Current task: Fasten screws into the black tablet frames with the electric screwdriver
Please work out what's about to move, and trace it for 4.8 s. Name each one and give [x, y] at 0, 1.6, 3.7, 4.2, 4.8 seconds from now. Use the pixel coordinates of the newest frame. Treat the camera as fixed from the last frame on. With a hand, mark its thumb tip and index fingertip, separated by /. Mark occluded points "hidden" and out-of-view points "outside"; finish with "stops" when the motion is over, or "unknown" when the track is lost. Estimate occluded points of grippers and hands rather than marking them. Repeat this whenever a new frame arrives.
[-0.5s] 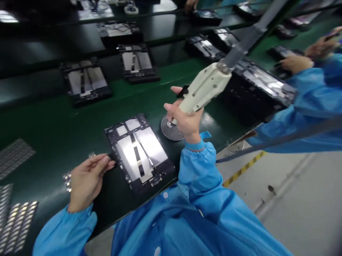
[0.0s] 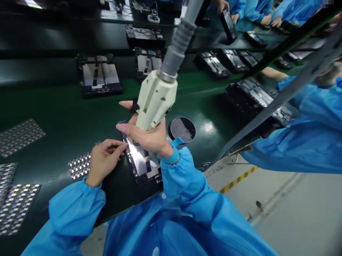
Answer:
white electric screwdriver: [154, 102] [122, 123] [215, 103] [160, 108] [169, 109]
right hand: [110, 126]/[119, 105] [97, 141]/[108, 137] [191, 107]/[192, 101] [142, 122]/[146, 116] [147, 121]/[148, 109]

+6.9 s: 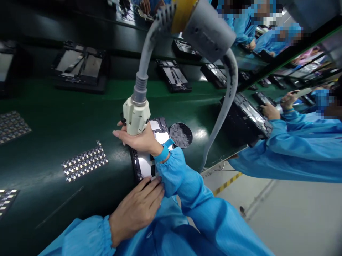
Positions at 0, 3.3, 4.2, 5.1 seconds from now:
white electric screwdriver: [136, 117] [212, 116] [223, 113] [136, 111]
right hand: [108, 134]/[120, 127] [197, 118]/[198, 111] [195, 115]/[198, 109] [101, 131]/[109, 112]

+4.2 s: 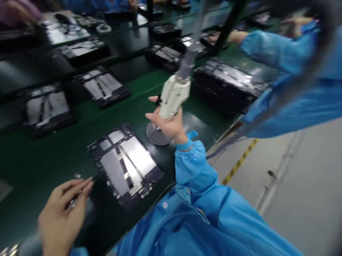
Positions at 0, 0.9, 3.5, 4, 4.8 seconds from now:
white electric screwdriver: [173, 98] [61, 143] [169, 101] [156, 105] [64, 127]
right hand: [142, 115]/[146, 105] [20, 185]/[32, 157] [145, 114]/[150, 109] [138, 117]/[142, 112] [40, 160]/[57, 154]

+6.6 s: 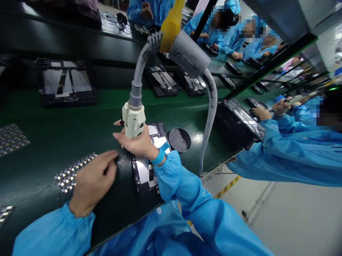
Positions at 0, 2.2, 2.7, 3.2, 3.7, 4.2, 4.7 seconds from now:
white electric screwdriver: [134, 121] [157, 136] [175, 127] [213, 124] [201, 119] [215, 118] [158, 111]
black tablet frame: hidden hidden hidden [138, 160] [151, 157] [141, 162] [141, 162]
right hand: [112, 134]/[115, 127] [150, 152]/[155, 143] [167, 141]/[170, 134] [197, 126]/[196, 122] [188, 124]/[189, 118] [190, 121]/[193, 116] [118, 134]/[126, 130]

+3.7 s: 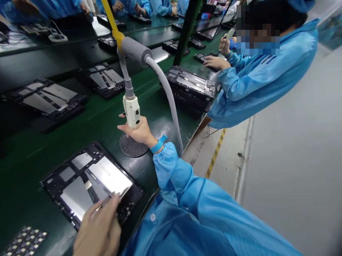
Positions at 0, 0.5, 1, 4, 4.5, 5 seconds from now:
white electric screwdriver: [132, 112] [134, 107] outside [133, 110] [127, 110] outside
right hand: [114, 128]/[119, 117] [105, 127]/[110, 117] outside [111, 125]/[118, 113] [108, 124]/[116, 115] outside

